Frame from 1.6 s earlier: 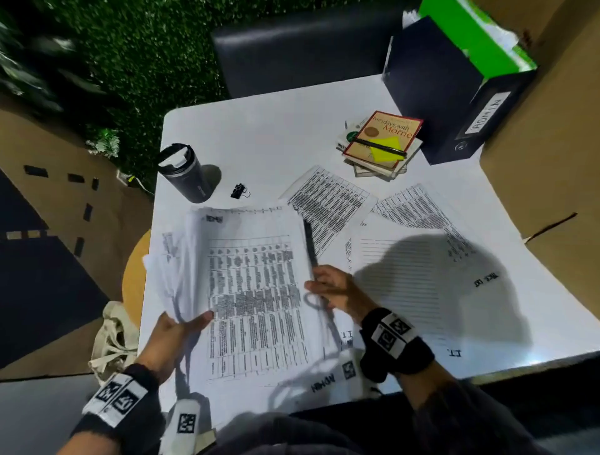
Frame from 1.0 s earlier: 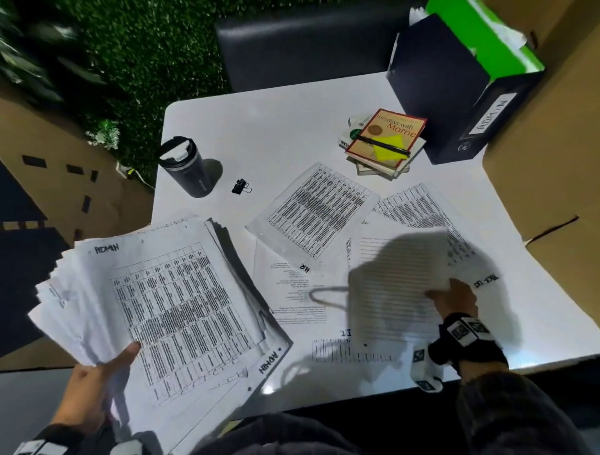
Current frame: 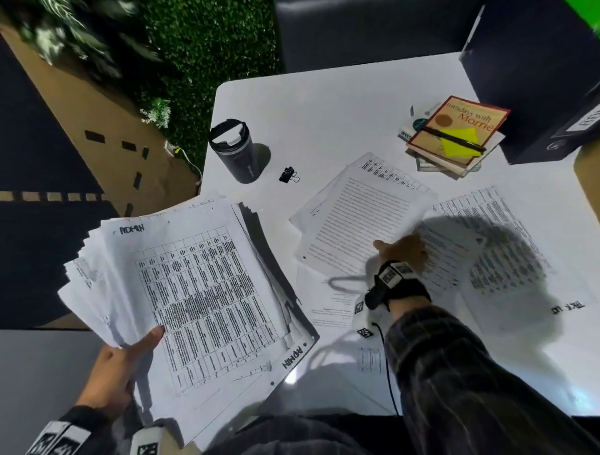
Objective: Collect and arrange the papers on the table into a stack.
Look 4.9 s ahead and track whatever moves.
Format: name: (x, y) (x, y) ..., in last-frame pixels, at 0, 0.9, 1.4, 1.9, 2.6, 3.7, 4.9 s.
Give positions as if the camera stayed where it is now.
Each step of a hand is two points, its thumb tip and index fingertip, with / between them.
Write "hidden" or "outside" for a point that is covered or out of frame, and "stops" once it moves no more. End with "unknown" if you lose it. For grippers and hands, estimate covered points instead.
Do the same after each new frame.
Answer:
thick stack of printed papers: (195, 311) (208, 301) (204, 304) (279, 295) (261, 330) (272, 315) (221, 291)
sheet with paragraphs of text: (361, 225) (357, 275) (374, 224) (304, 295) (274, 323) (288, 310) (226, 293)
sheet with printed table marked H.R.: (380, 171) (341, 210) (375, 138) hidden hidden hidden hidden
sheet with sparse text marked I.T.: (328, 302) (304, 271) (314, 223) hidden hidden hidden hidden
task list sheet with printed table: (506, 253) (506, 253) (506, 253) (506, 253) (506, 253) (531, 264) (429, 227)
sheet with dense printed table: (448, 255) (448, 255) (448, 255) (448, 255) (396, 243) (483, 269) (406, 296)
sheet with printed table marked H.R.: (361, 361) (361, 361) (361, 361) (361, 361) (361, 361) (361, 361) (399, 377)
left hand: (163, 327)/(153, 354) (182, 313)/(158, 338) (177, 318)/(168, 333) (229, 303)/(243, 302) (240, 354)/(233, 353) (258, 337)/(240, 348) (189, 314)/(184, 309)
right hand: (376, 241)/(415, 238) (380, 275)/(410, 264) (410, 231)/(413, 220) (332, 284)/(328, 256) (429, 251)/(444, 223) (517, 279)/(566, 270) (434, 319)/(461, 319)

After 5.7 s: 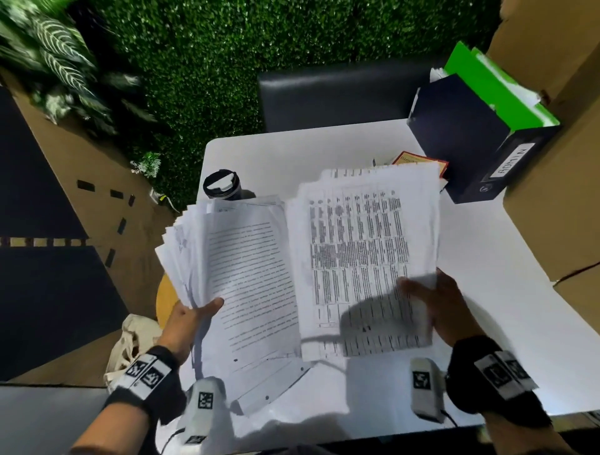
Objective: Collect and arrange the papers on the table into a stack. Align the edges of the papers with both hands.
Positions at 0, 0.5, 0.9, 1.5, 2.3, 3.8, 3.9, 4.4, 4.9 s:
thick stack of printed papers: (244, 291) (325, 279) (365, 252) (355, 260) (359, 244) (358, 284) (364, 284) (364, 284) (363, 274)
sheet with dense printed table: (364, 265) (333, 263) hidden hidden hidden hidden hidden hidden hidden
left hand: (232, 296)/(222, 291) (272, 256)/(286, 262) (334, 288)/(321, 293) (327, 279)/(310, 251) (313, 234)/(310, 219) (313, 281)/(306, 289) (317, 288)/(302, 278) (315, 300)/(301, 274) (336, 297)/(309, 271)
right hand: (398, 280)/(404, 282) (364, 275)/(363, 269) (386, 274)/(389, 259) (378, 253)/(376, 230) (384, 215)/(389, 198) (425, 266)/(414, 249) (434, 271)/(413, 253) (416, 279)/(405, 262) (409, 285)/(396, 261)

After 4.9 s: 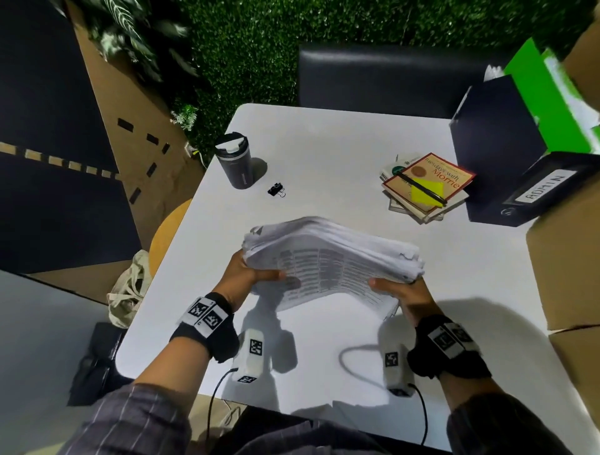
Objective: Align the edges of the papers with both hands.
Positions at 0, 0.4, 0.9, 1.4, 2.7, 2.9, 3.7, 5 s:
left hand: (289, 276)/(279, 246) (272, 245)/(268, 235) (263, 227)/(260, 229) (278, 258)/(273, 233) (280, 266)/(275, 239) (281, 256)/(275, 240) (283, 244)/(284, 240) (253, 221)/(252, 226)
right hand: (369, 286)/(371, 260) (382, 285)/(381, 265) (384, 284)/(385, 262) (387, 269)/(387, 253) (409, 262)/(411, 248) (406, 261)/(419, 228) (380, 272)/(391, 270) (382, 264)/(376, 250)

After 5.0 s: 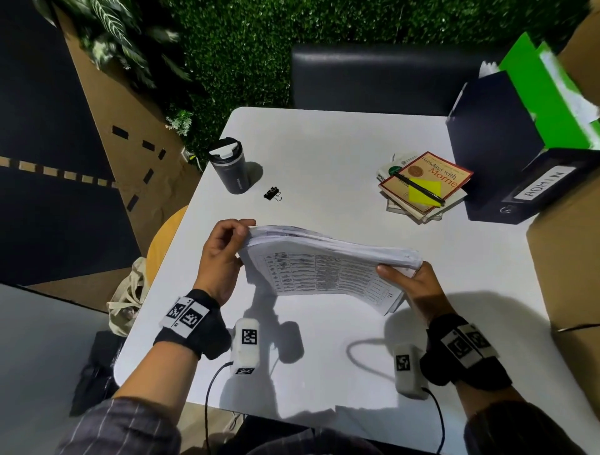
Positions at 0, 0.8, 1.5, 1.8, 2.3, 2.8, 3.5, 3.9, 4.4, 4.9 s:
thick stack of printed papers: (328, 265) (327, 271) (332, 270) (320, 266) (347, 226) (347, 246) (349, 243) (348, 221) (340, 250) (346, 244)
left hand: (246, 229)/(245, 234) (268, 257)/(246, 225) (270, 256)/(267, 241) (322, 247)/(327, 245) (304, 238)/(303, 224) (312, 252)/(310, 233) (310, 242)/(308, 227) (301, 216)/(308, 211) (294, 194)/(285, 197) (309, 236)/(280, 197)
right hand: (378, 269)/(372, 255) (375, 297)/(377, 272) (374, 289)/(374, 278) (368, 267)/(367, 264) (385, 230)/(386, 213) (377, 241)/(385, 215) (384, 231)/(406, 195) (380, 224)/(386, 204) (366, 255)/(371, 229) (377, 221)/(375, 227)

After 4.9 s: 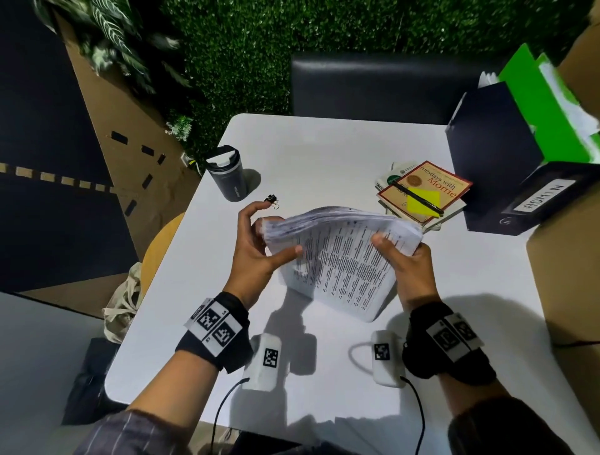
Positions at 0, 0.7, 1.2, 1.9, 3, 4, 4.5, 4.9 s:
thick stack of printed papers: (341, 258) (321, 250) (326, 236) (334, 281) (321, 279) (338, 268) (339, 274) (317, 296)
left hand: (303, 250)/(275, 209) (276, 245)/(280, 238) (264, 251)/(265, 234) (284, 289)/(282, 264) (296, 267)/(310, 257) (299, 264)/(295, 242) (300, 263)/(301, 249) (268, 237)/(272, 235)
right hand: (372, 236)/(371, 240) (357, 285)/(363, 279) (387, 273)/(386, 256) (377, 298)/(374, 275) (352, 260)/(359, 260) (360, 273)/(368, 254) (359, 278)/(365, 262) (339, 288)/(344, 268)

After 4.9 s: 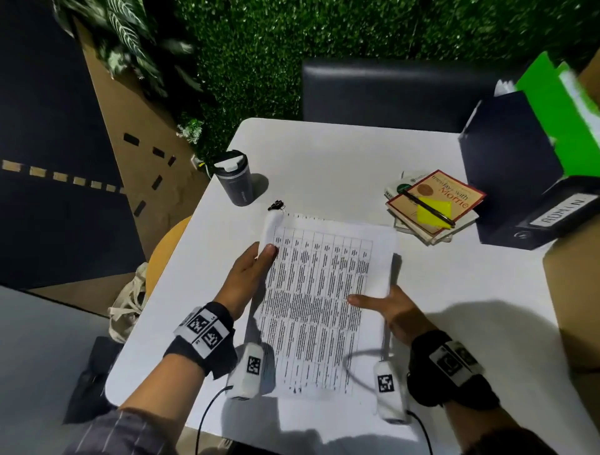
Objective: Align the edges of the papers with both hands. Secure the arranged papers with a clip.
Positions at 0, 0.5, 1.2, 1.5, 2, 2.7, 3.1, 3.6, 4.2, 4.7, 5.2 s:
thick stack of printed papers: (321, 308) (307, 331) (296, 310) (296, 310) (297, 328) (302, 330) (303, 331) (299, 329) (301, 326) (299, 323) (302, 334)
black binder clip: (276, 205) (276, 205) (268, 209) (287, 221) (313, 271) (317, 269) (317, 260) (314, 255) (315, 263) stops
left hand: (273, 245)/(277, 243) (272, 275)/(270, 282) (283, 262)/(290, 256) (284, 260)/(290, 256) (288, 259)/(296, 257) (298, 266)/(296, 265) (302, 264)/(304, 263) (307, 263)/(309, 259) stops
right hand: (344, 301)/(350, 279) (347, 301)/(365, 308) (277, 210)/(274, 215) (294, 217)/(290, 221) (314, 281)/(315, 279) (313, 272)/(318, 261) (316, 266)/(326, 256) (315, 253)/(322, 251) (313, 258)/(319, 256) (305, 258)/(308, 250) (327, 284)/(332, 271)

